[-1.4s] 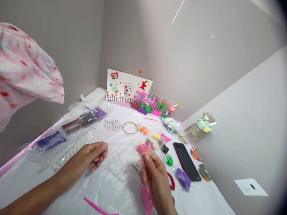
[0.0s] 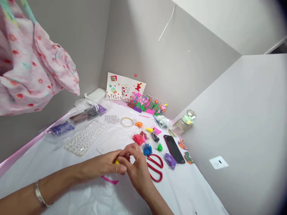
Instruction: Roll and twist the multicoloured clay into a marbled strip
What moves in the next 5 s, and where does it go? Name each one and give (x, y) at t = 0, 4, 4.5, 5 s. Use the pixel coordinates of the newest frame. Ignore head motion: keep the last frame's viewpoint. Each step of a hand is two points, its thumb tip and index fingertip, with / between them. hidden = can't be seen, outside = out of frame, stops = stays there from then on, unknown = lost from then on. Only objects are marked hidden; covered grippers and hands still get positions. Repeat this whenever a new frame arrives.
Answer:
multicoloured clay: (117, 161) (138, 185) (132, 119) hidden
right hand: (120, 158)/(118, 161) (107, 169)/(138, 122) (141, 103)/(135, 103) (144, 106)/(144, 107)

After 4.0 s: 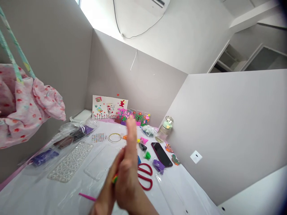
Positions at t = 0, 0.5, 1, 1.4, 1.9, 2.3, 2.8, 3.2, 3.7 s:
multicoloured clay: (115, 179) (117, 134) hidden hidden hidden hidden hidden hidden hidden
pink flower panel with brown base: (121, 116) (121, 116) (121, 116) (121, 116) (119, 115) (111, 112) stops
flower panel with purple base: (129, 116) (129, 116) (129, 116) (128, 117) (129, 116) (130, 113) (121, 115) stops
right hand: (92, 172)/(115, 134) (122, 119)/(118, 119) (130, 120)/(130, 121) (130, 117)/(131, 117) (132, 116)/(132, 116) (133, 112)/(133, 112) (123, 113)/(123, 114) (122, 113)/(123, 114) (125, 112)/(127, 112)

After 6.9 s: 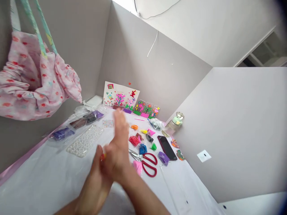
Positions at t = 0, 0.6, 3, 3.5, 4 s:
multicoloured clay: (103, 157) (119, 148) (104, 150) hidden hidden
left hand: (113, 150)/(124, 146) (118, 156)/(117, 152) (104, 145)/(131, 147) unknown
right hand: (108, 135)/(116, 110) (119, 142)/(119, 139) unknown

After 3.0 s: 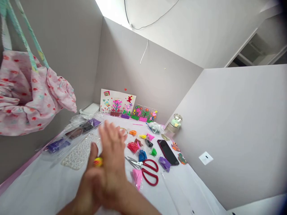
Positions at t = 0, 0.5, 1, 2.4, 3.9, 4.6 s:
multicoloured clay: (98, 161) hidden hidden (126, 145) (118, 152) (115, 154)
clear plastic phone case: hidden hidden hidden (104, 160) (117, 159) (118, 158)

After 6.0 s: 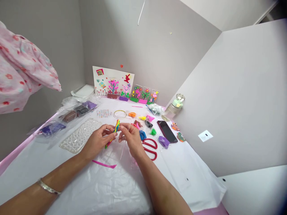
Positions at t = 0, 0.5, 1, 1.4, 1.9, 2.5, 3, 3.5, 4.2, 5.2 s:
multicoloured clay: (114, 131) (115, 136) (117, 137) (118, 138) (117, 139) (120, 137) (122, 132) (122, 131) (121, 127) (117, 129)
clear plastic phone case: (116, 142) (116, 143) (117, 144) (116, 145) (117, 145) (119, 143) (123, 137) (123, 135) (121, 132) (117, 131)
left hand: (120, 134)/(114, 134) (119, 132)/(118, 134) (122, 135)/(118, 135) (121, 133)/(115, 128) (123, 138)/(116, 138) (125, 139)/(117, 142) (124, 140)/(119, 144) (124, 140)/(119, 143) (122, 140)/(119, 142) (118, 132)/(116, 134)
right hand: (119, 126)/(117, 127) (120, 124)/(117, 127) (117, 127)/(118, 129) (117, 128)/(118, 129) (118, 125)/(117, 129) (120, 125)/(122, 130) (121, 125)/(123, 131) (120, 125)/(122, 132) (118, 128)/(120, 133) (113, 134)/(116, 137)

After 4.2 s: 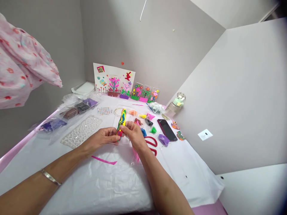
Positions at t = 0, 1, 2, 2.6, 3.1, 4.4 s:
multicoloured clay: (121, 124) (117, 126) (117, 135) (115, 136) (113, 138) (112, 142)
clear plastic phone case: (122, 129) (118, 128) (117, 136) (116, 137) (114, 139) (112, 144)
left hand: (123, 137)/(120, 139) (118, 129)/(116, 131) (118, 128)/(113, 129) (117, 130)/(114, 130) (115, 128)/(112, 132) (115, 126)/(110, 131)
right hand: (118, 125)/(120, 130) (113, 131)/(117, 134) (114, 130)/(118, 133) (111, 132)/(116, 134) (108, 134)/(115, 135) (107, 139)/(113, 139)

